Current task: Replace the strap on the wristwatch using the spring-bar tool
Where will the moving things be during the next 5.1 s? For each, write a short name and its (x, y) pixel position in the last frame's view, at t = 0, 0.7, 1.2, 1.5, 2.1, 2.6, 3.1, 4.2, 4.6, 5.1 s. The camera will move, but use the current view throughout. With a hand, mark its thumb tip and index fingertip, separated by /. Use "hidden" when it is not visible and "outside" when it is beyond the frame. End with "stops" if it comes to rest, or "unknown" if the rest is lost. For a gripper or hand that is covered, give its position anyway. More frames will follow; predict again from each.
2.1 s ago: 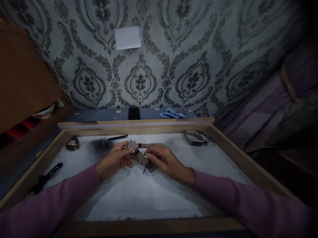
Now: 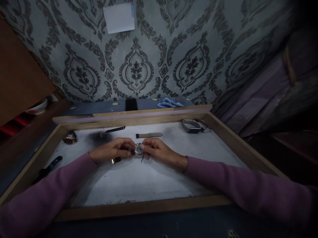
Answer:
wristwatch with metal case and buckle strap: (138, 149) (135, 154) (132, 155) (132, 155) (132, 155) (132, 155) (132, 155) (135, 156) (130, 149) (131, 142)
left hand: (134, 156)/(137, 152) (129, 153)/(129, 154) (110, 128)/(112, 129) (106, 129)/(107, 128) (101, 126)/(105, 126) (113, 135)/(118, 135) (130, 147)/(130, 145) (137, 167)/(137, 160) (136, 154)/(131, 155) (139, 142)/(133, 145)
right hand: (139, 146)/(141, 152) (149, 141)/(147, 140) (156, 133)/(150, 133) (154, 135)/(150, 134) (152, 137)/(150, 134) (154, 137)/(150, 133) (153, 138)/(151, 132) (155, 137)/(152, 133) (156, 131)/(154, 130) (156, 128)/(154, 131)

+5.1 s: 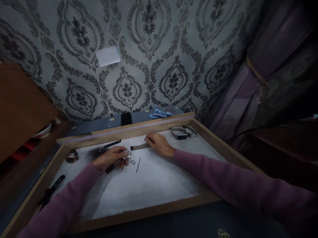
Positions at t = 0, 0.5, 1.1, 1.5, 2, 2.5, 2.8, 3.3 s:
brown leather strap half with pointed tip: (142, 146) (142, 147) (143, 155) (144, 157) (141, 156) stops
left hand: (132, 153)/(127, 157) (131, 154)/(127, 159) (132, 155)/(127, 160) (131, 160)/(127, 161) (131, 161)/(127, 163) (131, 161)/(128, 164) (132, 161)/(128, 164) (132, 163)/(128, 166)
right hand: (147, 139)/(146, 143) (145, 148)/(145, 146) (146, 154)/(149, 157) (138, 156)/(143, 156) (139, 157)/(143, 158) (136, 157)/(135, 155) (136, 157)/(135, 156) (137, 160)/(134, 157)

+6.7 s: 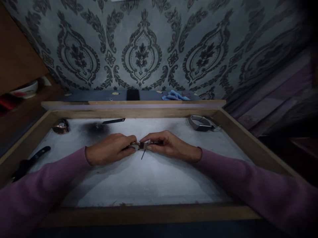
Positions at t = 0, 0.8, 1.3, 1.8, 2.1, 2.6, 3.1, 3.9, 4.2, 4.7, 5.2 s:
brown leather strap half with pointed tip: hidden (147, 146) (147, 147) (146, 150) (146, 150) (145, 152) stops
left hand: (135, 149)/(132, 151) (138, 149)/(132, 152) (139, 151)/(135, 153) (140, 153)/(139, 153) (141, 153)/(138, 154) (139, 155)/(137, 155) stops

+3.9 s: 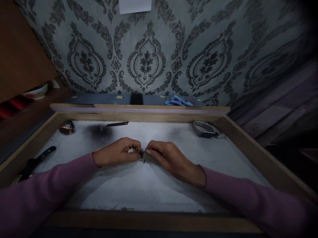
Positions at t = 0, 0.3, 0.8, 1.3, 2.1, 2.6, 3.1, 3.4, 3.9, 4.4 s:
right hand: (147, 151)/(147, 157) (147, 151)/(146, 158) (147, 152)/(146, 158) (146, 153)/(146, 159) (147, 153)/(146, 158) (146, 153)/(146, 160) (146, 153)/(146, 160) (147, 153)/(146, 160) (146, 154)/(146, 161) (147, 155)/(148, 163)

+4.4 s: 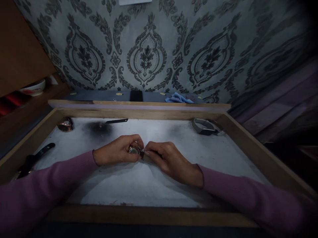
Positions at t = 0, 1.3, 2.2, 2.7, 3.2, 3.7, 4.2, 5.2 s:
left hand: (139, 158)/(143, 152) (141, 169)/(139, 158) (140, 166)/(139, 160) (140, 167)/(139, 160) (142, 165)/(141, 159) (142, 166)/(141, 160) (142, 165)/(143, 160) (143, 161)/(142, 150)

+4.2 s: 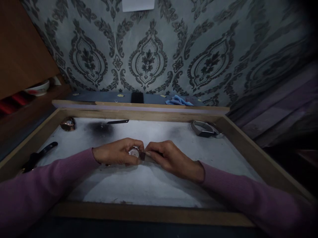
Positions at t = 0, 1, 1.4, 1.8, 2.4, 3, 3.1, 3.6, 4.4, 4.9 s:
left hand: (143, 164)/(143, 159) (143, 161)/(143, 150) (143, 161)/(143, 151) (144, 162)/(142, 152) (143, 160)/(142, 154) (147, 156)/(141, 157) (148, 157)/(141, 157) (148, 157)/(141, 157) (147, 157)/(141, 157) (145, 159)/(141, 159)

